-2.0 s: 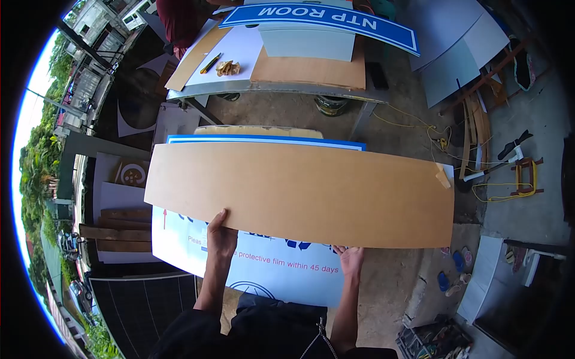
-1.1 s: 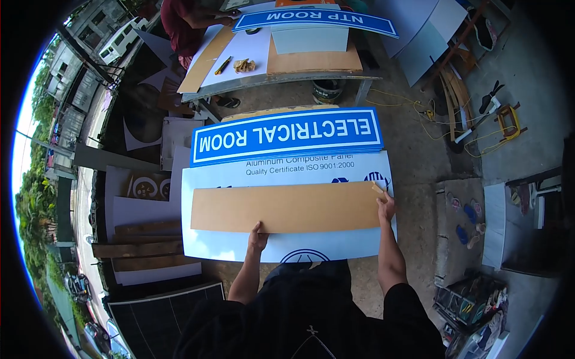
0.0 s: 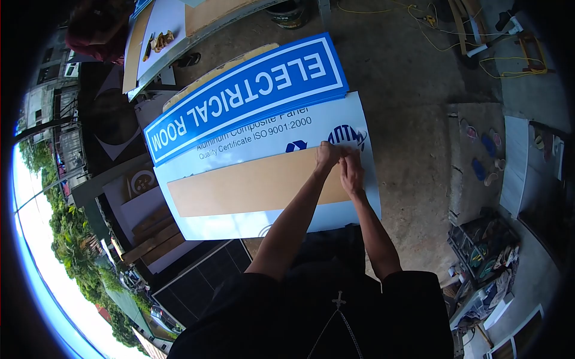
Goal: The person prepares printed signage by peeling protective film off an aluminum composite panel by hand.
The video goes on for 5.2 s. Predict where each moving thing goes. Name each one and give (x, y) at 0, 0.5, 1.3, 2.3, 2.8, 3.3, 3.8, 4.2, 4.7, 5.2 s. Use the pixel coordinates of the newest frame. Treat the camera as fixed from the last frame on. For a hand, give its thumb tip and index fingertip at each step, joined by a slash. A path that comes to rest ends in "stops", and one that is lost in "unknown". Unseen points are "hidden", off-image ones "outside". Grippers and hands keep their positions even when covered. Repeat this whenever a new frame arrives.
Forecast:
long white panel: (262, 184) (257, 185) (253, 198) (250, 199) (226, 177) (227, 175) (209, 182) (212, 176) hidden hidden
brown protective film: (262, 184) (256, 187) (238, 208) (245, 204) (214, 187) (210, 190) (199, 189) (204, 186) (182, 195) (181, 197)
left hand: (342, 144)/(340, 155) (305, 166)/(305, 171) (152, 234)/(154, 237) (235, 188)/(239, 194) (200, 186)/(205, 186) (171, 204)/(176, 206) (180, 171)/(176, 171) (187, 175)/(193, 182) (169, 203)/(173, 212) (164, 216)/(169, 225)
right hand: (344, 158)/(343, 153) (344, 152)/(348, 143) (337, 154)/(338, 143) (251, 224)/(249, 197) (227, 197)/(234, 164) (228, 198)/(235, 165) (198, 177)/(191, 163) (196, 171)/(193, 159) unknown

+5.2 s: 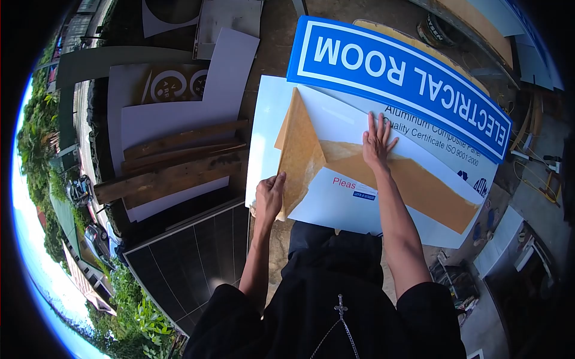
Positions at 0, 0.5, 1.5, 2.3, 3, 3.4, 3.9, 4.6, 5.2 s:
brown protective film: (355, 163) (353, 167) (358, 172) (361, 167) (352, 174) (360, 170) (366, 172) (359, 174) (356, 178)
left hand: (281, 172)/(279, 191) (323, 198)/(326, 214) (368, 193)/(366, 207) (378, 183)/(371, 191) (306, 107)/(296, 87) (304, 109)/(298, 90) unknown

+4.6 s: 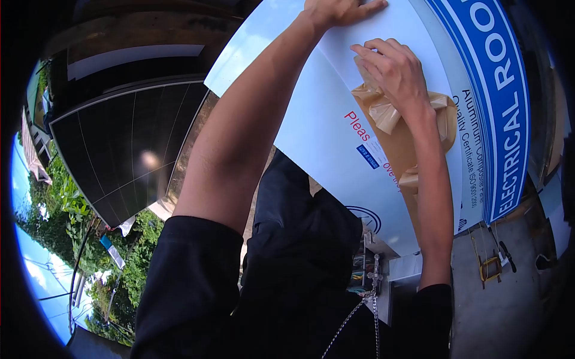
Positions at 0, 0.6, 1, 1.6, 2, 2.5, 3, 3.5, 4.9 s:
brown protective film: (406, 139) (397, 140) (399, 142) (398, 145) (409, 140) (397, 132) (395, 130) (396, 131) (404, 128)
right hand: (368, 60)/(359, 49) (365, 59)/(356, 53) (364, 56)/(360, 55) (362, 65)/(355, 58) (365, 59)/(367, 59) (374, 62)/(380, 65) (365, 53)/(382, 58) (364, 53)/(383, 56) (374, 63)/(370, 49)

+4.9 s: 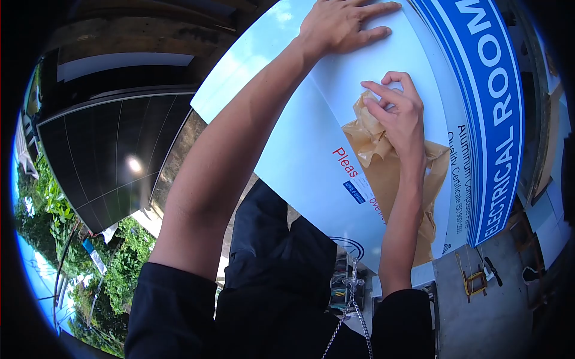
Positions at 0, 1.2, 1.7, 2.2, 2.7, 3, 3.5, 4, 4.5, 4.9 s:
brown protective film: (395, 172) (391, 183) (389, 183) (400, 187) (408, 187) (411, 191) (415, 215) (435, 241) (421, 228) (421, 231)
right hand: (370, 100)/(368, 85) (368, 91)/(370, 92) (374, 108)/(364, 102) (373, 139)/(376, 135) (373, 148)/(376, 145) (388, 180)/(392, 182) (408, 246)/(411, 245) (422, 228)/(436, 216) (402, 189)/(398, 191) (406, 206)/(398, 209)

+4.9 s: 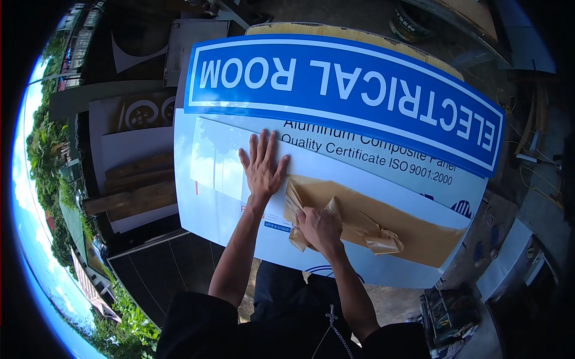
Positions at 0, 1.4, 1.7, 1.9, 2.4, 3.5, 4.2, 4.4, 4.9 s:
brown protective film: (359, 221) (360, 231) (354, 234) (349, 236) (341, 240) (349, 238) (340, 238) (332, 241) (341, 237)
left hand: (286, 156)/(272, 133) (272, 169)/(259, 149) (277, 177)/(266, 156) (287, 185)/(266, 165) (287, 182)/(259, 171) (283, 197)/(260, 191) unknown
right hand: (299, 212)/(306, 219) (312, 185)/(319, 174) (302, 187)/(319, 173) (300, 187)/(318, 174) (299, 187)/(319, 176) (286, 176)/(293, 158) (308, 189)/(306, 176) (296, 191)/(291, 187) (303, 185)/(302, 183)

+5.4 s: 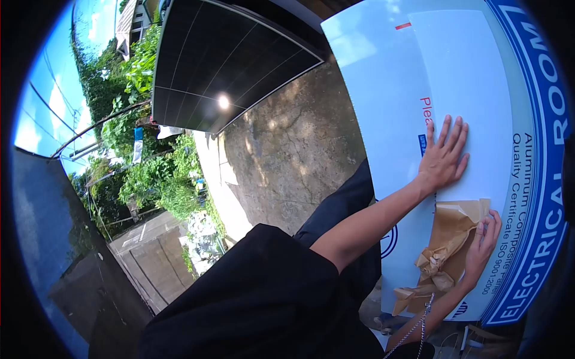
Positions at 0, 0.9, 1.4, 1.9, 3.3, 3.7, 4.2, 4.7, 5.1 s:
brown protective film: (449, 247) (453, 258) (448, 259) (445, 258) (442, 293) (436, 302) (428, 308) (423, 306) (419, 294)
right hand: (485, 223)/(484, 221) (469, 242)/(476, 254) (455, 220)/(456, 240) (454, 226)/(456, 228) (440, 302)/(437, 293) (427, 319)/(426, 311) (414, 339)/(411, 334) (406, 347)/(404, 344) (403, 339)/(399, 336)

